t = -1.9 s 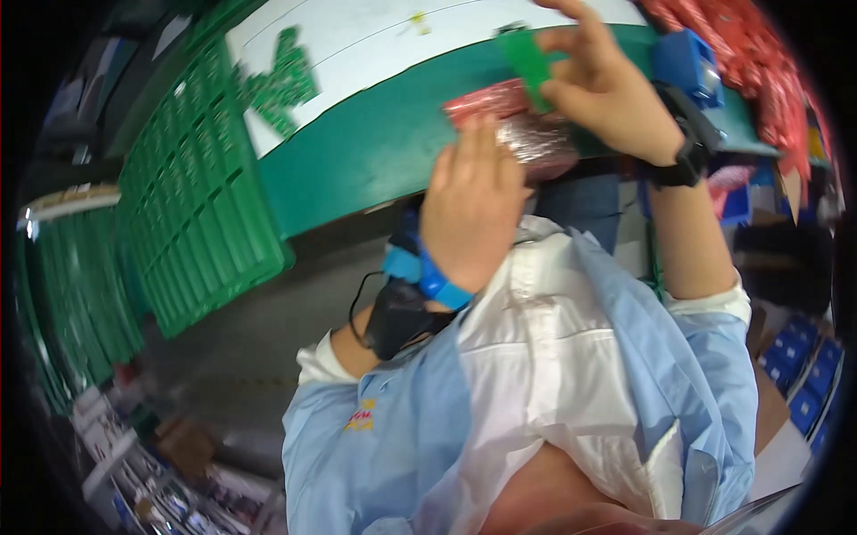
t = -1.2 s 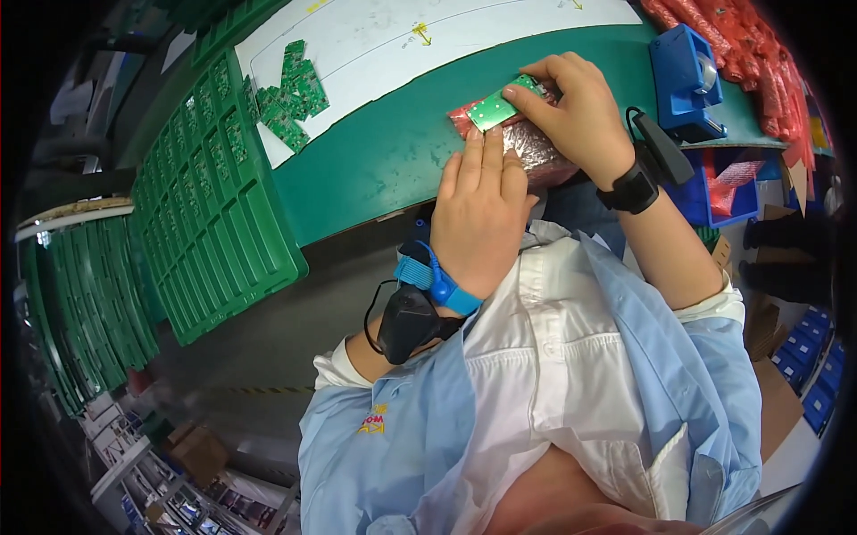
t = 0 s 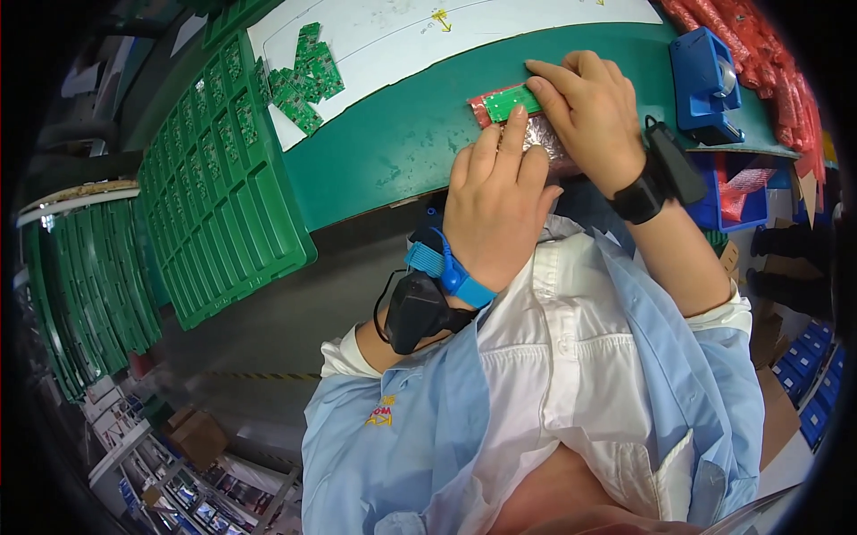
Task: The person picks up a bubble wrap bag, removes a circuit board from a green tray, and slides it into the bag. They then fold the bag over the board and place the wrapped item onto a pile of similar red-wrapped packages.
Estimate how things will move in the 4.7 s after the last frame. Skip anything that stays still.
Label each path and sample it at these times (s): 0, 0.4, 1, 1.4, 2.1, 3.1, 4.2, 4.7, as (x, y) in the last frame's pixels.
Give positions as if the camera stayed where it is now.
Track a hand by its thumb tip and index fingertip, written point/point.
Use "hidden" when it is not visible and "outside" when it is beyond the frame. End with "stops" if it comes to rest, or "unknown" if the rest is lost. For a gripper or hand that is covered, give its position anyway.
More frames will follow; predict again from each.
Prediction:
green circuit board: (516, 102) (527, 111) (523, 123) hidden hidden hidden hidden hidden
green circuit board: (325, 72) (325, 72) (325, 72) (325, 72) (325, 72) (518, 120) hidden hidden
left hand: (552, 194)/(540, 146) (545, 204)/(532, 151) (542, 204)/(531, 153) (545, 204)/(535, 154) (551, 202)/(537, 154) (552, 201)/(541, 153) (553, 219)/(549, 177) (557, 213)/(557, 167)
right hand: (538, 85)/(541, 65) (552, 108)/(551, 86) (561, 119)/(547, 94) (569, 122)/(541, 99) (400, 61)/(373, 32) (547, 122)/(515, 92) (550, 103)/(527, 83) (558, 113)/(546, 93)

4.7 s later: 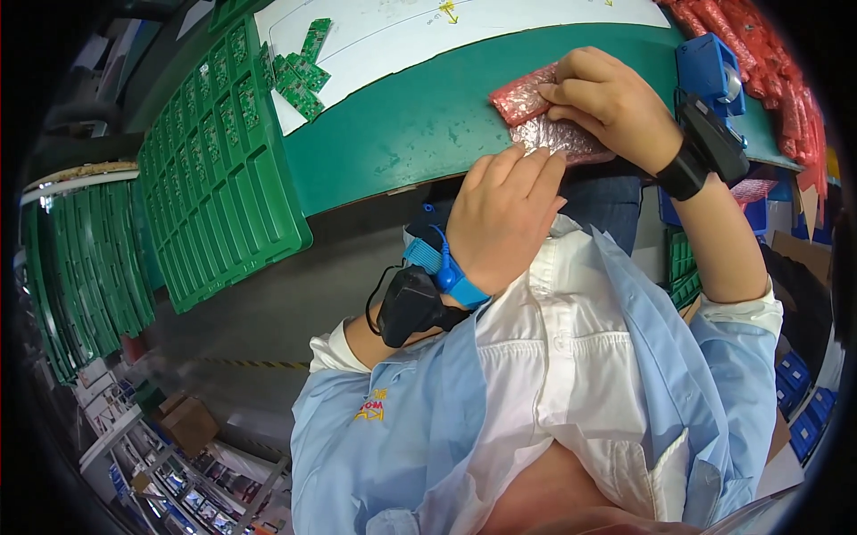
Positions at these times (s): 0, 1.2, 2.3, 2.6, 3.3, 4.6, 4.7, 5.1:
pink bubble wrap: (542, 120) hidden (568, 127) (575, 130) (546, 115) (565, 179) (566, 179) (563, 125)
green circuit board: (301, 99) (291, 83) (537, 97) (533, 91) (522, 83) hidden hidden hidden
green circuit board: (285, 71) (285, 71) (285, 71) (285, 71) (285, 71) (315, 43) (316, 42) (531, 82)
left hand: (556, 208)/(558, 162) (555, 183)/(552, 142) (545, 180)/(544, 143) (559, 183)/(560, 133) (538, 194)/(539, 151) (549, 171)/(543, 137) (550, 171)/(544, 137) (548, 173)/(537, 144)
right hand: (561, 109)/(551, 89) (301, 99)/(291, 68) (575, 99)/(558, 78) (571, 99)/(551, 78) (558, 82)/(528, 60) (335, 63)/(355, 39) (341, 57)/(364, 35) (556, 61)/(547, 55)

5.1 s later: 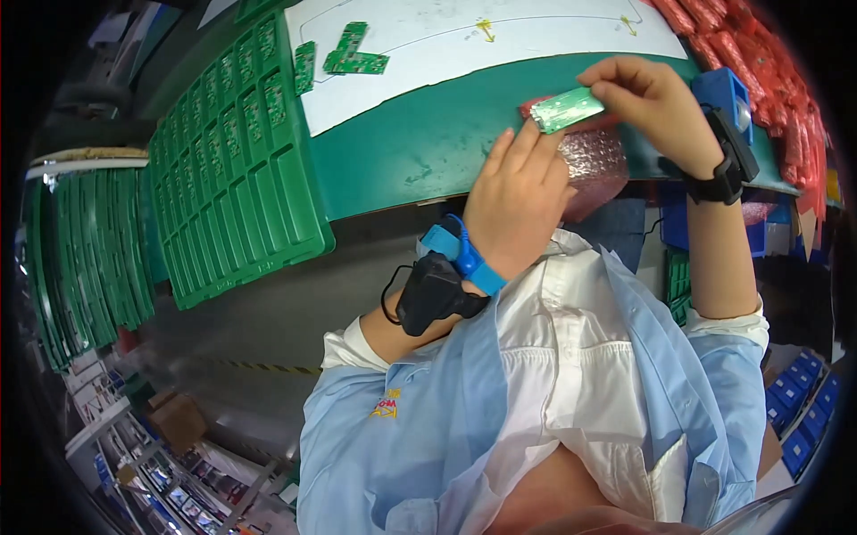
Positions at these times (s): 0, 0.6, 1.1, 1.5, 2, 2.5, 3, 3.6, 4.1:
pink bubble wrap: (587, 150) (585, 155) (587, 158) (572, 153) (571, 159) (573, 156) (574, 157) (588, 157) (583, 157)
green circuit board: (362, 64) (362, 64) (362, 64) (362, 64) (362, 64) (362, 64) (362, 64) (362, 64) (422, 20)
left hand: (569, 194)/(562, 165) (565, 193)/(561, 166) (567, 201)/(564, 171) (557, 198)/(556, 150) (560, 174)/(556, 132) (552, 144)/(545, 112) (568, 153)/(560, 118) (567, 155)/(558, 137) (566, 152)/(560, 133)
right hand: (586, 88)/(577, 81) (593, 104)/(587, 85) (593, 126)/(553, 97) (581, 115)/(566, 91) (582, 137)/(576, 117) (588, 138)/(579, 114) (586, 142)/(579, 119) (429, 59)/(426, 37) (457, 32)/(453, 28)

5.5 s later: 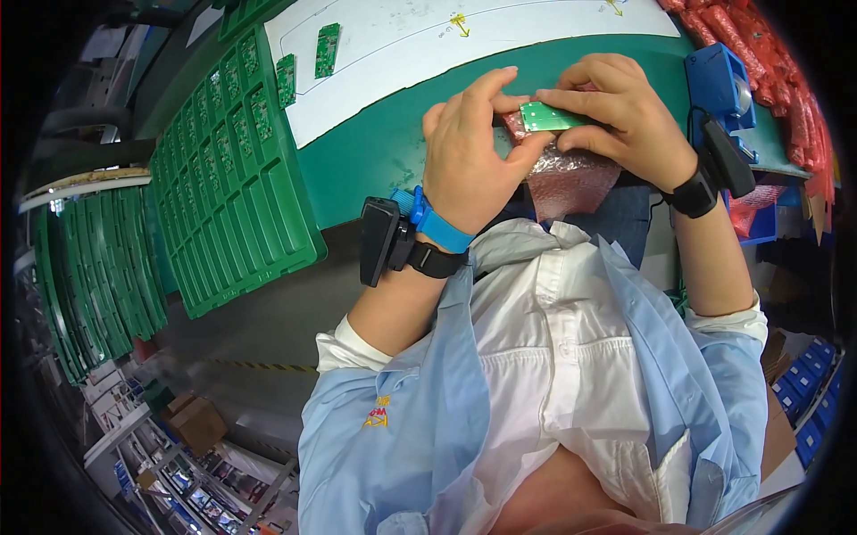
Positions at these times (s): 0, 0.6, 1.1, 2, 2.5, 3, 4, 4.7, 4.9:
pink bubble wrap: (569, 163) (570, 159) (569, 156) (535, 173) (540, 154) (540, 152) (540, 163) stops
green circuit board: (327, 49) (327, 49) (327, 49) (327, 49) (327, 49) (332, 42) (562, 104) (565, 93) (549, 93)
left hand: (542, 137)/(512, 69) (539, 142)/(527, 101) (540, 137)/(525, 106) (526, 136)/(531, 94) (534, 127)/(526, 92) (344, 61)/(325, 55) (526, 99)/(526, 80) (533, 130)/(528, 86) (530, 127)/(526, 87)
right hand: (568, 120)/(548, 85) (562, 127)/(537, 98) (576, 114)/(544, 73) (555, 150)/(543, 119) (571, 119)/(567, 86) (569, 117)/(568, 85) (559, 130)/(564, 91) (588, 113)/(585, 84) (593, 115)/(579, 89)

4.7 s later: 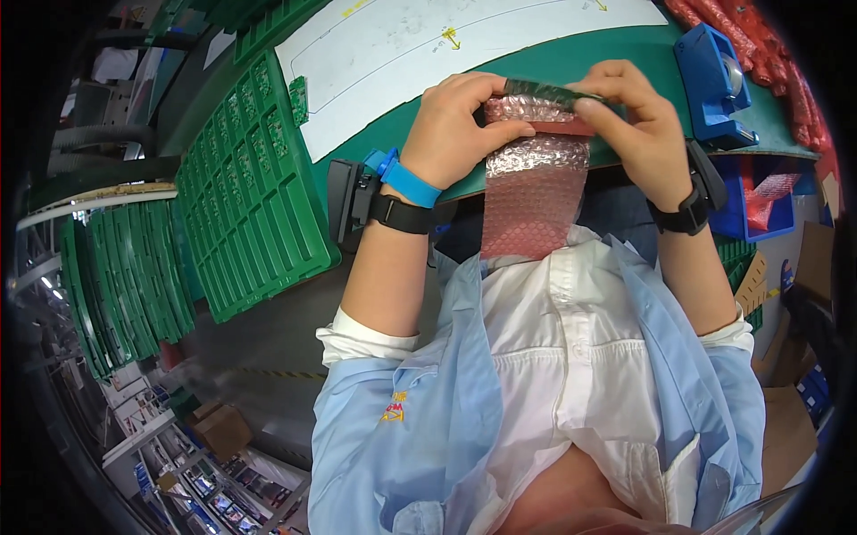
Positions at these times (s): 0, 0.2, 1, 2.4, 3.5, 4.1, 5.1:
pink bubble wrap: (538, 160) (537, 161) (541, 169) (544, 169) (540, 180) stops
green circuit board: (546, 94) (531, 96) (541, 128) hidden hidden hidden hidden
green circuit board: (299, 100) (299, 100) (299, 100) (299, 100) (512, 108) (532, 133) (530, 125)
left hand: (526, 133)/(519, 91) (524, 130)/(517, 92) (522, 135)/(523, 95) (447, 95)/(424, 59) (479, 94)/(465, 72) (489, 156)/(496, 147) (480, 158)/(506, 138)
right hand: (575, 111)/(569, 82) (582, 112)/(563, 88) (567, 129)/(555, 86) (569, 135)/(561, 103) (561, 136)/(555, 102) (564, 142)/(555, 104) (563, 147)/(552, 106)

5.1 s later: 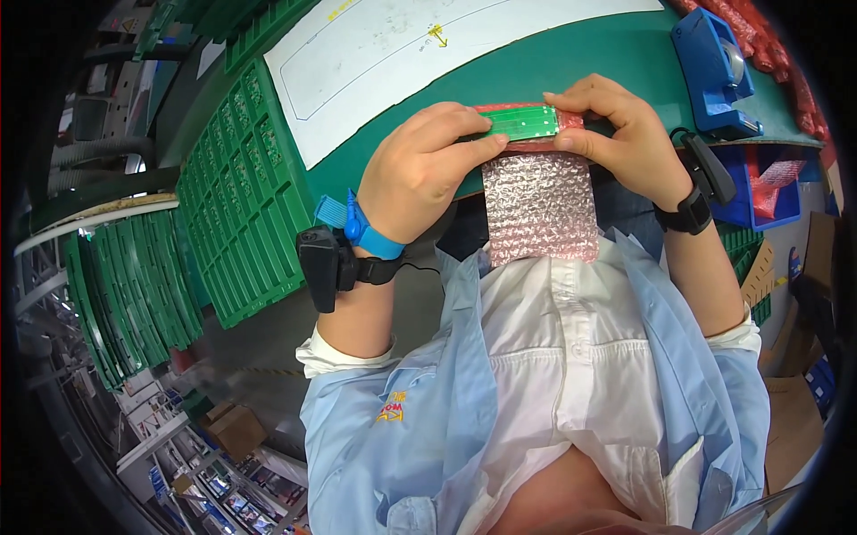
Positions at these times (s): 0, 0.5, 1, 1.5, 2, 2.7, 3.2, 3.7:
pink bubble wrap: (538, 177) (539, 176) (542, 184) (547, 182) (543, 172) (530, 127) (522, 127) (550, 137)
green circuit board: (521, 123) (523, 116) (526, 135) (531, 129) (515, 149) hidden hidden hidden
left hand: (473, 158)/(499, 136) (486, 158)/(504, 145) (520, 161)/(523, 139) (525, 152)/(526, 133) (526, 161)/(492, 95) (527, 164)/(537, 163) (539, 130)/(544, 134) (556, 172)/(525, 158)
right hand: (559, 142)/(547, 100) (557, 124)/(541, 96) (554, 137)/(538, 111) (557, 144)/(551, 107) (546, 148)/(541, 113) (556, 148)/(545, 96) (549, 156)/(551, 127) (566, 176)/(545, 118)

